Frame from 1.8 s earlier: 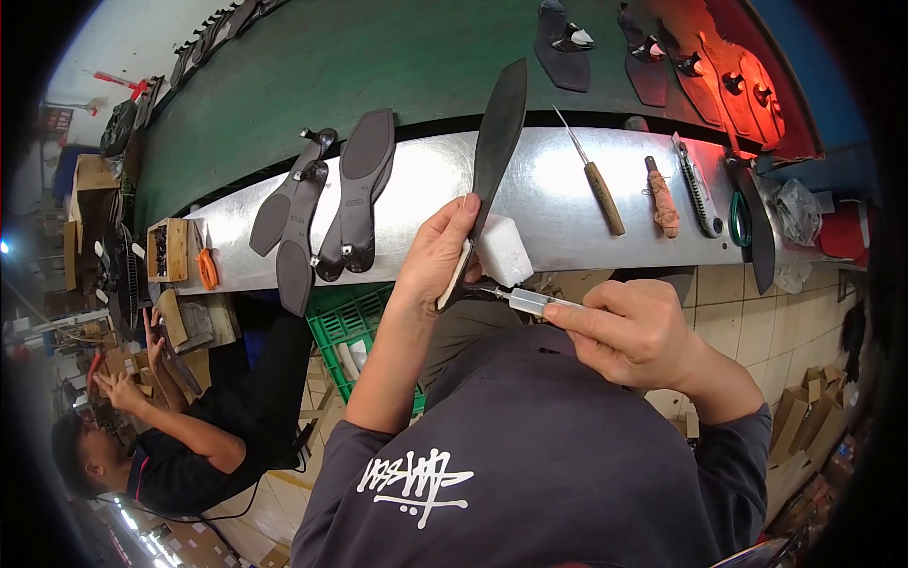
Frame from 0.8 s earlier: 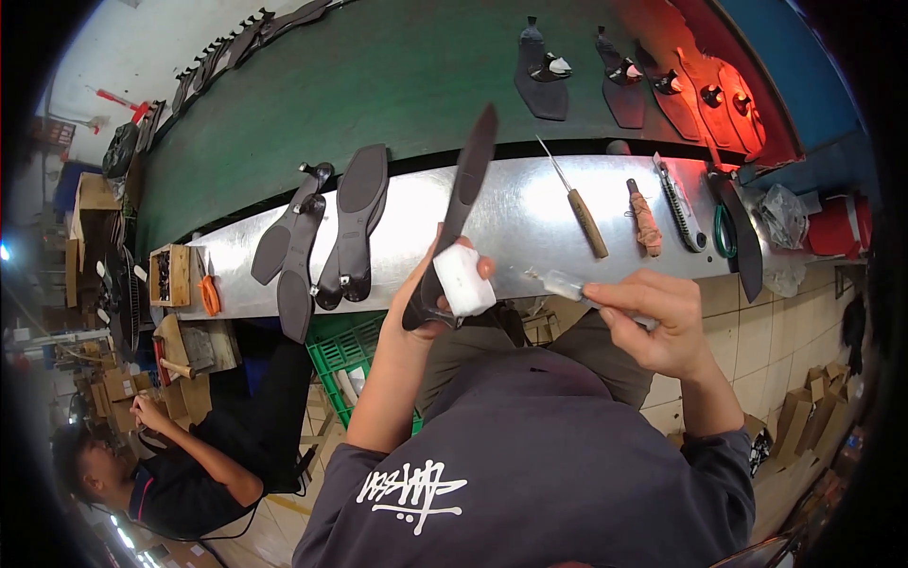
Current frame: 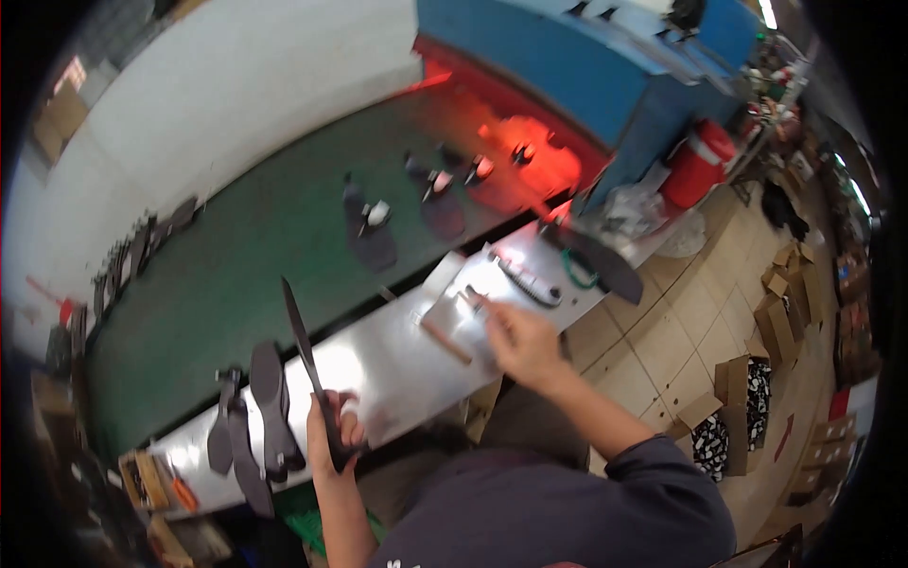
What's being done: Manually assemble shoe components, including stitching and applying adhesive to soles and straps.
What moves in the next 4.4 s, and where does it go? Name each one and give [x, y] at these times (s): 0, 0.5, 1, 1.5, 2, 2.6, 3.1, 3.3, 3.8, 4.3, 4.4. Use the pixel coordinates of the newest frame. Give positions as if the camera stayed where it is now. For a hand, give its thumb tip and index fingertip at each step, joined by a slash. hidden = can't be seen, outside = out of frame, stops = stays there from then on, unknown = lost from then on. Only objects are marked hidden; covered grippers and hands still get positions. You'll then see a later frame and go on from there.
black heeled sole with pale heel seat: [315, 381] [429, 372] [650, 88] [744, 31] [712, 70] [698, 63] [682, 45] stops
clear glue syringe: [480, 304] [478, 320] [477, 335] stops
flat black outsole: [366, 230] [366, 230] [366, 230] [366, 230] [366, 230] [366, 230] [366, 230] [366, 230] [348, 231] [325, 292] [344, 343]
black heel with white patch: [372, 216] [372, 216] [372, 216] [372, 216] [372, 216] [372, 216] [372, 216] [372, 216] [355, 228] [315, 274] [331, 328]
black heeled sole with pale heel seat: hidden [692, 56] [692, 56] [692, 56] [692, 56] [671, 44] hidden hidden hidden hidden hidden
black heeled sole with pale heel seat: hidden [715, 63] [715, 63] [715, 63] [715, 63] [692, 52] hidden hidden hidden hidden hidden
left hand: [312, 393]/[334, 404] [422, 395]/[423, 393] [352, 370]/[358, 361] [406, 393]/[398, 385] [412, 390]/[404, 380] [401, 393]/[389, 384] [398, 386]/[391, 380] [364, 342]/[357, 338] [359, 234]/[342, 226] [307, 291]/[292, 279] [326, 343]/[311, 331]
right hand: [491, 332]/[484, 309] [482, 308]/[465, 321] [748, 151]/[738, 148] [757, 59]/[756, 51] [709, 93]/[705, 70] [699, 59]/[701, 64] [668, 35]/[665, 23] [623, 145]/[608, 131] [527, 535]/outside [611, 542]/outside [562, 456]/[548, 482]

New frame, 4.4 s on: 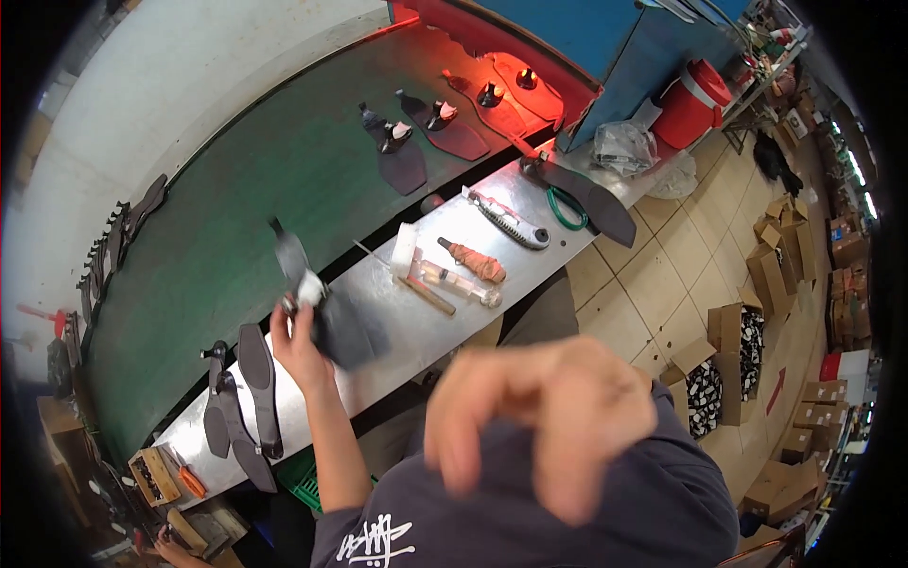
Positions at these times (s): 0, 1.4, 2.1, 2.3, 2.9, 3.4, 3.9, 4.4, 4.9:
black sole with glossy heel: [582, 193] [575, 187] [522, 252] [529, 267] [532, 202] [547, 211] stops
pair of black heeled soles: outside outside outside outside outside outside outside [651, 15] [591, 172]
flat black outsole: [321, 305] [344, 347] [354, 344] stops
black heel with white patch: [304, 293] [339, 343] [355, 347] stops
left hand: [302, 307]/[286, 296] [338, 359]/[325, 348] [358, 360]/[342, 347] [356, 355]/[338, 345] [351, 355]/[338, 342] [357, 360]/[339, 349] stops
right hand: [557, 448]/[540, 490] [561, 191]/[569, 166] [514, 262]/[524, 240] [525, 278]/[536, 260] [530, 207]/[539, 179] [665, 64]/[658, 60] outside [692, 67]/[681, 60] [639, 234]/[631, 202]

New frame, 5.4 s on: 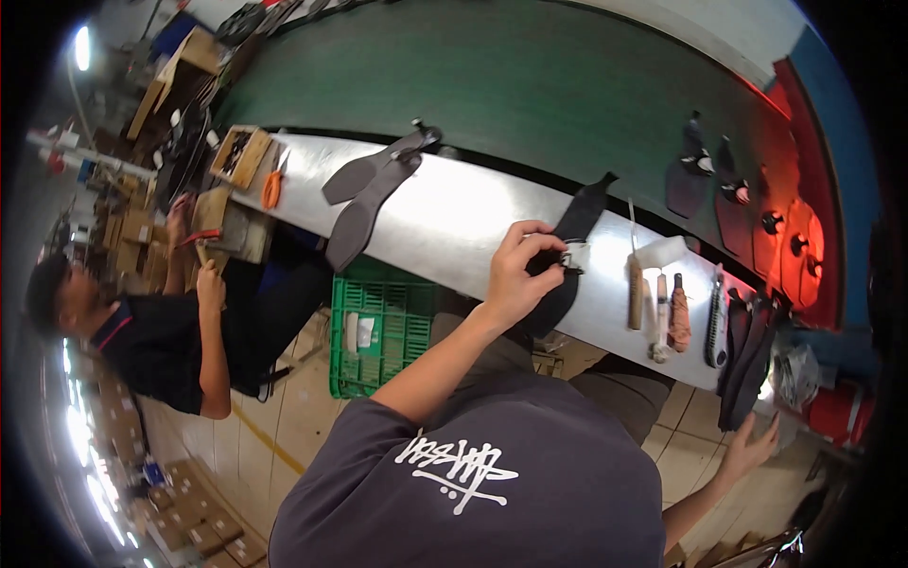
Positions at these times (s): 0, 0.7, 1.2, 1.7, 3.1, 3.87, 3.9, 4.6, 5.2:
flat black outsole: [565, 256] [683, 345] [618, 354] [647, 344] [630, 356] [615, 361] [615, 360] [616, 363] [609, 365]
black heel with white patch: [565, 257] [588, 300] [566, 311] [580, 326] [572, 334] [576, 328] [576, 328] [578, 330] [580, 339]
left hand: [560, 268]/[563, 248] [572, 315]/[576, 299] [560, 324]/[573, 299] [561, 329]/[577, 302] [558, 339]/[565, 321] [563, 337]/[574, 307] [563, 337]/[574, 308] [564, 341]/[579, 314] [557, 347]/[583, 325]
right hand: [754, 415]/[773, 410] [707, 322]/[709, 285] [605, 373]/[627, 326] [632, 363]/[651, 325] [615, 375]/[633, 331] [602, 377]/[618, 337] stops

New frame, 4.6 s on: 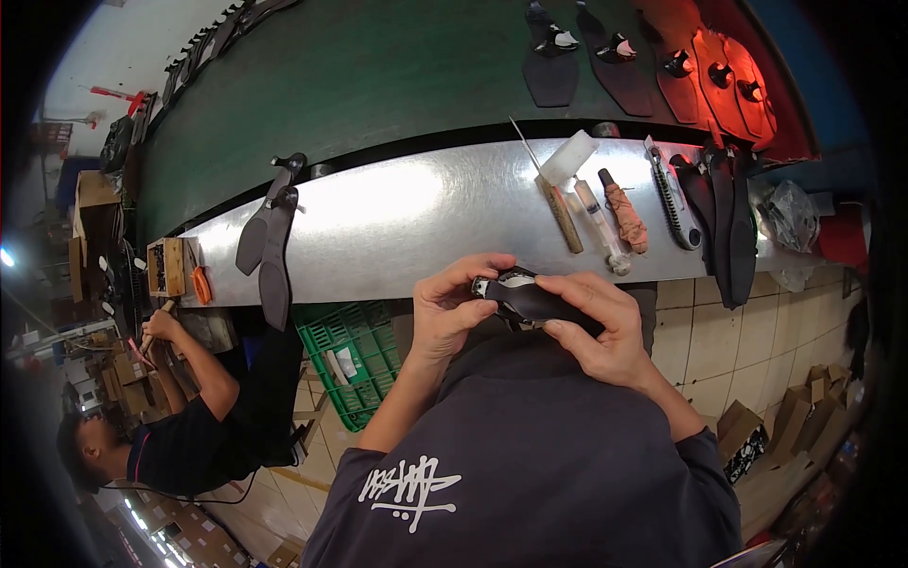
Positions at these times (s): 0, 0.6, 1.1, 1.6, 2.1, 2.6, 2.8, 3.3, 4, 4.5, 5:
flat black outsole: [556, 308] [551, 314] [540, 319] [557, 301] [552, 295] [554, 302] [554, 302] [551, 295] [536, 308] stops
black heel with white patch: [501, 291] [504, 301] [512, 307] [521, 290] [518, 287] [520, 290] [523, 289] [517, 285] [507, 301] [516, 312] [506, 313]
left hand: [492, 309]/[494, 275] [490, 317]/[502, 284] [491, 319]/[509, 292] [504, 307]/[520, 269] [496, 297]/[516, 259] [510, 300]/[526, 265] [512, 297]/[527, 262] [507, 297]/[523, 261] [495, 286]/[523, 270] [519, 299]/[532, 291] [516, 296]/[521, 291]
right hand: [555, 325]/[546, 279] [548, 329]/[540, 285] [549, 329]/[542, 290] [549, 316]/[543, 277] [548, 310]/[541, 297] [551, 336]/[547, 313] [550, 332]/[548, 311] [548, 322]/[547, 308] [545, 314]/[562, 303] [548, 315]/[564, 308] [547, 311]/[550, 296]

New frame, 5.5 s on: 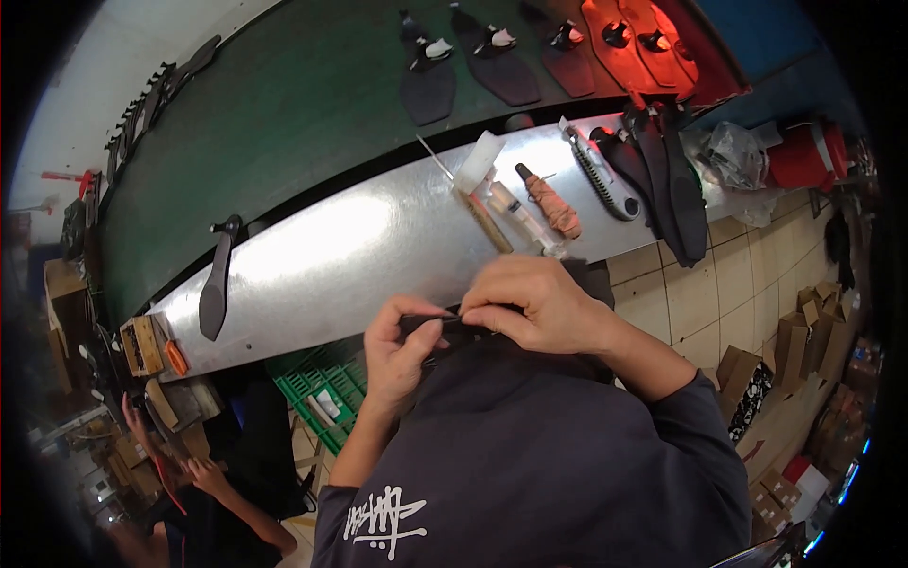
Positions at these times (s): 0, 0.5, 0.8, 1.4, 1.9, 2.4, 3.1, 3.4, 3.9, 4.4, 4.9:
clear glue syringe: [526, 220] [552, 221] [567, 221] [596, 222] [591, 209] stops
white foam block: [478, 162] [478, 162] [478, 162] [554, 146] [548, 151] stops
wooden-handled awl: [472, 203] [472, 203] [472, 203] [472, 203] [443, 300] [458, 285] [468, 302] [466, 308] [448, 317] [448, 304] [450, 314]
flat black outsole: [461, 334] [349, 229] [354, 228] [353, 237] [385, 219] [437, 220] [476, 247] [460, 246] [417, 224] [371, 227] [386, 228]
black heel with white patch: [430, 334] [345, 309] [349, 311] [350, 316] [372, 310] [411, 305] [405, 307] [393, 307] [393, 304] [411, 308] [409, 295]
left hand: [429, 321]/[428, 311] [323, 301]/[335, 279] [329, 300]/[341, 279] [327, 297]/[343, 281] [350, 277]/[367, 270] [394, 267]/[408, 270] [343, 275]/[406, 284] [323, 279]/[393, 286] [332, 254]/[392, 257] [333, 259]/[398, 259] [346, 247]/[409, 249]
right hand: [483, 306]/[478, 296] [498, 213]/[497, 201] [510, 208]/[521, 190] [513, 206]/[521, 179] [454, 299]/[416, 269] [463, 292]/[438, 263] [466, 304]/[439, 288] [468, 317]/[454, 309] [456, 333]/[447, 328] [454, 307]/[453, 305] [454, 333]/[451, 326]

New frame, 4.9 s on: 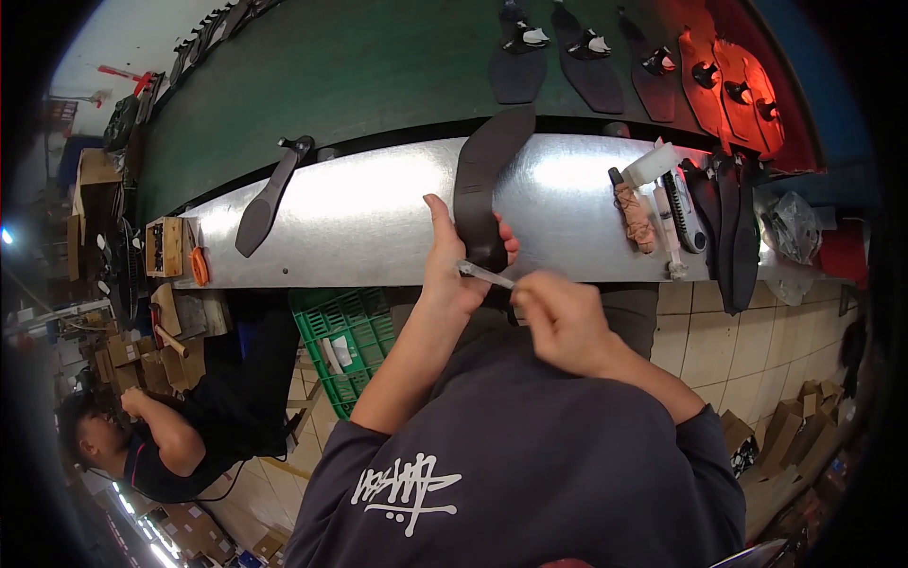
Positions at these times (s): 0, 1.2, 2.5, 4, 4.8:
wooden-handled awl: [519, 288] [564, 272] [532, 274] [540, 174] [563, 189]
flat black outsole: [477, 187] [461, 208] [421, 221] hidden [276, 199]
black heel with white patch: [480, 260] [526, 251] [523, 255] hidden [286, 252]
flat black outsole: [516, 55] [516, 55] [516, 55] [543, 52] [622, 231]
black heel with white patch: [526, 38] [526, 38] [526, 38] [564, 42] [631, 237]
left hand: [430, 194]/[493, 215] [505, 250]/[497, 197] [506, 273]/[481, 214] [499, 44]/[487, 40] [538, 247]/[540, 217]
right hand: [518, 308]/[518, 301] [568, 273]/[562, 216] [534, 282]/[526, 227] [540, 193]/[542, 176] [630, 215]/[633, 198]

